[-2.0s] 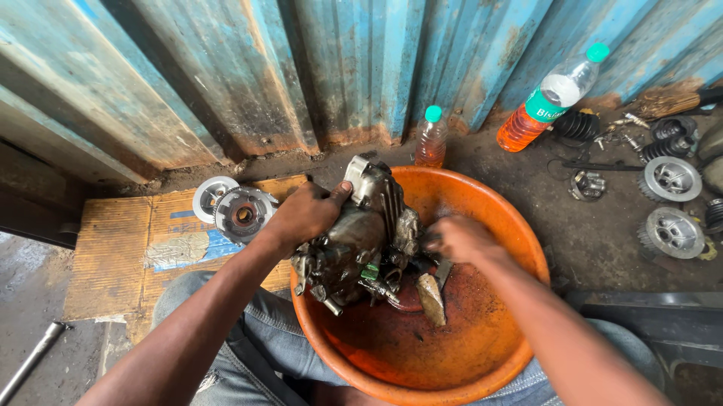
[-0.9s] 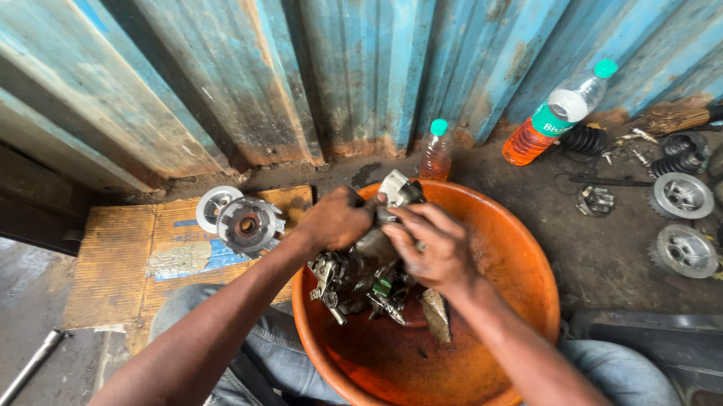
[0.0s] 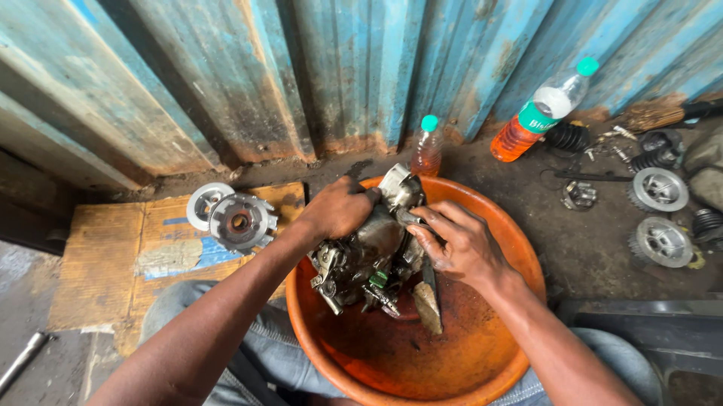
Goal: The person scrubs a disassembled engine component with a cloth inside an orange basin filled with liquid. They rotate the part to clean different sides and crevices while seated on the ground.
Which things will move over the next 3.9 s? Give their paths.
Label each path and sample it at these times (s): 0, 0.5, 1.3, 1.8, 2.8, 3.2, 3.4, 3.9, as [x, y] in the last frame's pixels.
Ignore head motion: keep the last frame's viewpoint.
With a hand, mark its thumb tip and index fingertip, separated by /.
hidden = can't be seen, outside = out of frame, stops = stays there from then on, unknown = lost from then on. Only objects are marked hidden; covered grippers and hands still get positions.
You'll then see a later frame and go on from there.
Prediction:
greasy metal engine cover: [367, 245] [370, 246] [358, 241] [361, 242] [369, 231] [369, 230] [367, 230] [358, 237]
small grey scrubbing cloth: [408, 218] [411, 218] [398, 224] [411, 213] [409, 238] [411, 235] [413, 236] [443, 233]
left hand: [374, 198]/[378, 201] [379, 196]/[365, 206] [366, 186]/[361, 206] [373, 189]/[363, 194] [367, 186]/[369, 192] [375, 192]/[366, 201] [377, 190]/[372, 193] [358, 180]/[349, 206]
right hand: [413, 230]/[414, 212] [418, 232]/[417, 213] [402, 235]/[407, 220] [410, 221]/[414, 221] [406, 246]/[415, 249] [419, 251]/[421, 225] [422, 246]/[419, 247] [437, 236]/[446, 222]

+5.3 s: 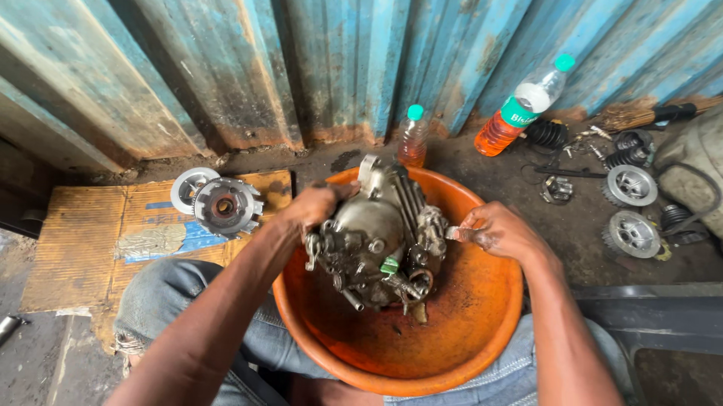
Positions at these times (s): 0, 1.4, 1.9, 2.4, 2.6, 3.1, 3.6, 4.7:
greasy metal engine cover: [376, 237] [349, 242] [351, 246] [354, 245] [354, 245] [360, 249] [354, 245] [353, 248]
small grey scrubbing cloth: [459, 233] [354, 230] [353, 231] [353, 225] [360, 225] [365, 234] [350, 236] [340, 224]
left hand: [353, 187]/[366, 192] [328, 194]/[336, 212] [330, 195]/[335, 218] [330, 195]/[333, 218] [329, 196]/[320, 214] [334, 204]/[326, 234] [324, 199]/[324, 222] [326, 200]/[331, 225]
right hand: [454, 236]/[469, 235] [345, 239]/[358, 232] [348, 241]/[362, 232] [345, 232]/[358, 228] [353, 231]/[363, 222] [360, 240]/[372, 236] [351, 237]/[362, 241] [329, 231]/[341, 232]

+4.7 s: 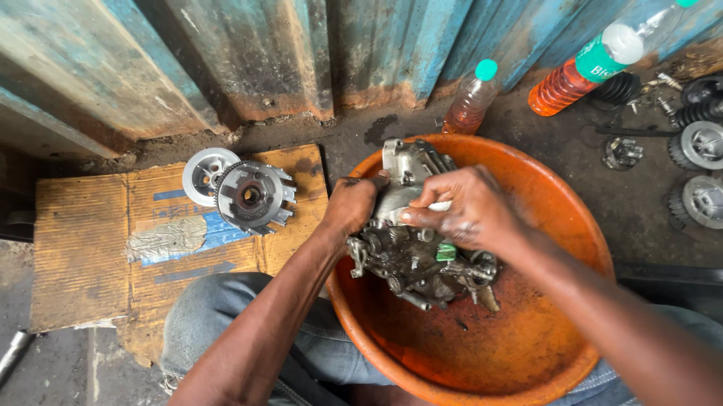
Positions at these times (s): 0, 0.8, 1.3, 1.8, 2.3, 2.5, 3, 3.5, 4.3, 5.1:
greasy metal engine cover: [416, 231] [422, 236] [426, 239] [424, 230] [425, 228] [424, 225] [430, 227] [426, 232] [432, 232] [426, 227]
small grey scrubbing cloth: [420, 210] [427, 210] [413, 217] [431, 213] [420, 232] [441, 228] [427, 229] hidden hidden [422, 230]
left hand: [382, 174]/[386, 203] [400, 175]/[396, 200] [407, 174]/[397, 199] [398, 175]/[387, 190] [400, 181]/[397, 204] [399, 175]/[374, 185] [407, 179]/[402, 199] [407, 185]/[397, 202] [405, 175]/[382, 192] [394, 182]/[377, 193]
right hand: [408, 219]/[421, 219] [411, 227]/[422, 218] [408, 230]/[419, 224] [415, 219]/[411, 209] [402, 253]/[400, 238] [423, 252]/[421, 244] [409, 249]/[404, 235] [400, 252]/[398, 242] [405, 247]/[400, 242] [413, 247]/[411, 240]

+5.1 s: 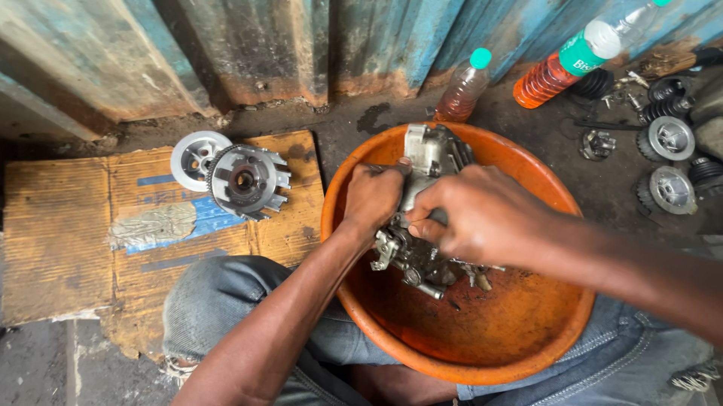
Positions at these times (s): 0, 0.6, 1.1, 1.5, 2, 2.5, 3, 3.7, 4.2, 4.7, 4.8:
small grey scrubbing cloth: [433, 217] [427, 208] [429, 203] [431, 199] [423, 204] [431, 201] [431, 202] [430, 203] [425, 199] [435, 204] [443, 199]
left hand: [399, 170]/[379, 181] [402, 165]/[371, 175] [395, 166]/[395, 182] [396, 160]/[394, 180] [386, 163]/[389, 182] [388, 169]/[391, 186] [394, 168]/[404, 184] [379, 169]/[392, 183] [391, 165]/[398, 182] stops
right hand: [424, 233]/[421, 226] [449, 227]/[397, 216] [440, 191]/[438, 192] [436, 214]/[420, 193] [403, 212]/[403, 194] [423, 206]/[417, 204] [443, 210]/[430, 218] [414, 211]/[417, 200] [419, 202]/[418, 194] [424, 213]/[429, 203] [428, 208]/[433, 198]

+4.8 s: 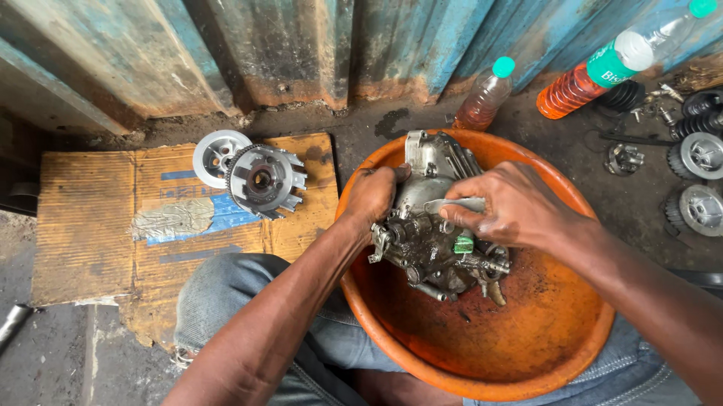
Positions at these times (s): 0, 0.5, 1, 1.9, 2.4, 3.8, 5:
greasy metal engine cover: [436, 220] [438, 222] [422, 212] [416, 201] [449, 213] [441, 213] [442, 215]
small grey scrubbing cloth: [454, 205] [434, 212] [484, 203] [504, 207] [513, 209] [496, 196] [494, 211]
left hand: [404, 168]/[408, 187] [411, 169]/[415, 188] [393, 157]/[394, 173] [414, 132]/[385, 153] [457, 154]/[450, 172] [446, 144]/[433, 150] [453, 160]/[443, 165]
right hand: [438, 213]/[444, 204] [425, 223]/[428, 214] [478, 209]/[485, 201] [407, 205]/[408, 188] [525, 220]/[508, 198] [514, 194]/[498, 185] [516, 212]/[494, 195]

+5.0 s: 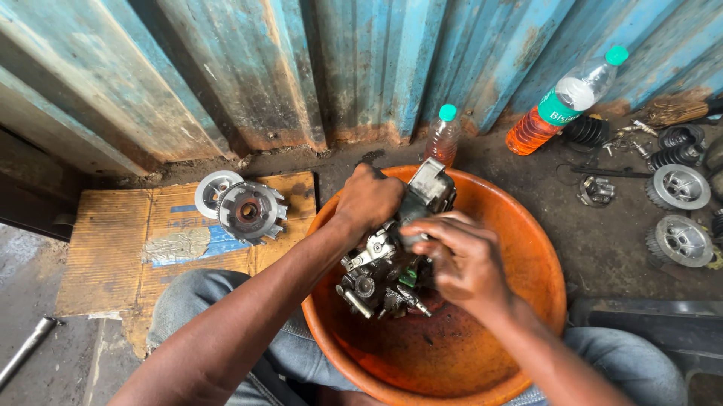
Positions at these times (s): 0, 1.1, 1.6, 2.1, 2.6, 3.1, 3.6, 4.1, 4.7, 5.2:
greasy metal engine cover: [393, 245] [399, 244] [395, 242] [390, 238] [380, 234] [391, 244] [405, 247] [423, 245] [437, 245] [436, 247]
small grey scrubbing cloth: [412, 238] [419, 234] [414, 230] [404, 225] [412, 241] [427, 253] [415, 214] [473, 189] [471, 190] [456, 186]
left hand: [398, 195]/[395, 200] [404, 182]/[387, 188] [399, 180]/[386, 192] [391, 178]/[375, 185] [383, 187]/[383, 192] [411, 189]/[408, 190] [451, 161]/[445, 182] [466, 158]/[415, 184] [455, 166]/[448, 172] [448, 163]/[453, 174]
right hand: [435, 239]/[409, 224] [448, 242]/[415, 224] [445, 237]/[412, 221] [437, 239]/[403, 220] [440, 244]/[408, 227] [441, 252]/[424, 238] [437, 222]/[411, 203] [467, 199]/[470, 172] [467, 203]/[463, 180] [455, 204]/[449, 178]

